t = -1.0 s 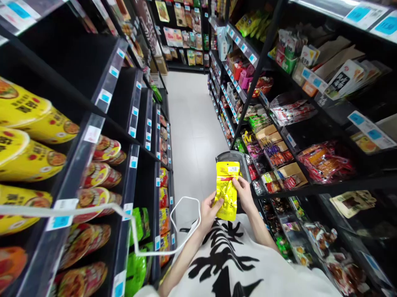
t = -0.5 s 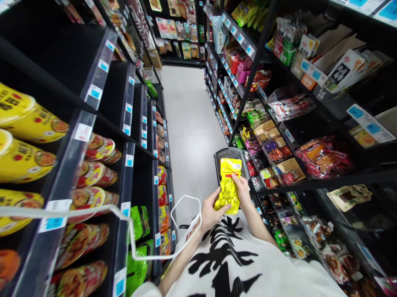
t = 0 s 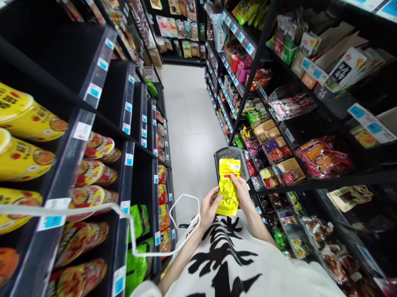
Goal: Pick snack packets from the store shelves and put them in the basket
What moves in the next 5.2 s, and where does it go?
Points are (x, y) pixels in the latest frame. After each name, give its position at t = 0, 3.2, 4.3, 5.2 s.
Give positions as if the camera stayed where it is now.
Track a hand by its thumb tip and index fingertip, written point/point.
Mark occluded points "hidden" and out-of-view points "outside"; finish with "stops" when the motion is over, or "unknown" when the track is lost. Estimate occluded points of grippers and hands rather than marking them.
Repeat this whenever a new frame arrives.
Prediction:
yellow snack packet: (228, 187) (217, 182) stops
left hand: (222, 195)/(222, 187) (209, 192)/(208, 192) (208, 197)/(207, 195) (211, 198)/(210, 194)

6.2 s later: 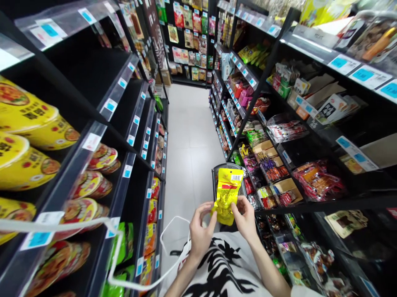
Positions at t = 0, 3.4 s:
yellow snack packet: (227, 195) outside
left hand: (216, 212)/(211, 207) outside
right hand: (232, 202)/(231, 204) outside

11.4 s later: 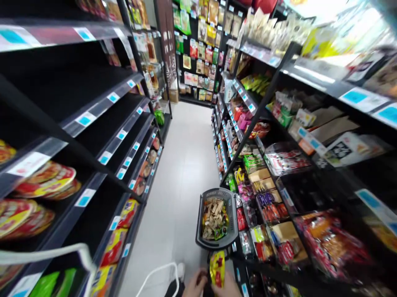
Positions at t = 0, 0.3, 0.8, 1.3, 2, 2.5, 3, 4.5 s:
yellow snack packet: (217, 269) (206, 281) (220, 292) outside outside outside outside outside
left hand: (211, 277)/(211, 277) (201, 271)/(203, 258) (207, 290)/(208, 272) (210, 281)/(211, 273) outside outside outside outside
right hand: (215, 286)/(218, 282) (208, 275)/(206, 285) (211, 296)/(207, 289) outside outside outside outside outside

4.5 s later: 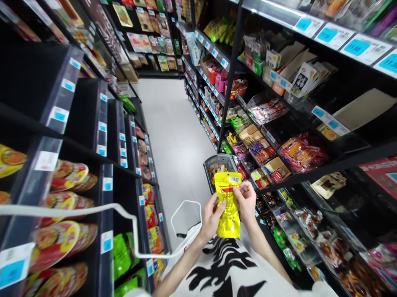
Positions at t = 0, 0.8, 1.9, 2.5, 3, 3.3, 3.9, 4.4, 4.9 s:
left hand: (227, 202)/(225, 192) (234, 219)/(229, 197) (233, 215)/(229, 195) (226, 208)/(225, 194) (227, 208)/(225, 194) (227, 207)/(225, 195) (228, 210)/(225, 194) (226, 208)/(225, 195) (230, 210)/(227, 195)
right hand: (234, 188)/(239, 188) (240, 191)/(239, 192) (236, 189)/(235, 187) (234, 191)/(232, 190) (233, 190)/(232, 188) (233, 190)/(231, 189) (234, 190)/(233, 189) (235, 192)/(233, 190) (235, 195)/(234, 196)

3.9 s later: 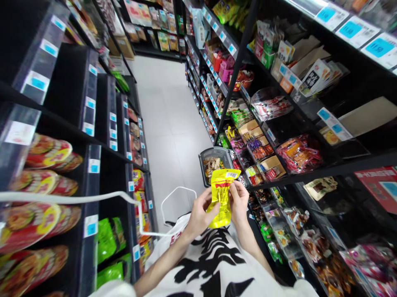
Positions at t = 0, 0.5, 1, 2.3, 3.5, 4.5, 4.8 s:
left hand: (223, 204)/(222, 188) (221, 203)/(221, 189) (226, 205)/(223, 189) (225, 200)/(220, 186) (220, 195)/(217, 185) (214, 191)/(215, 183) (214, 191)/(215, 183)

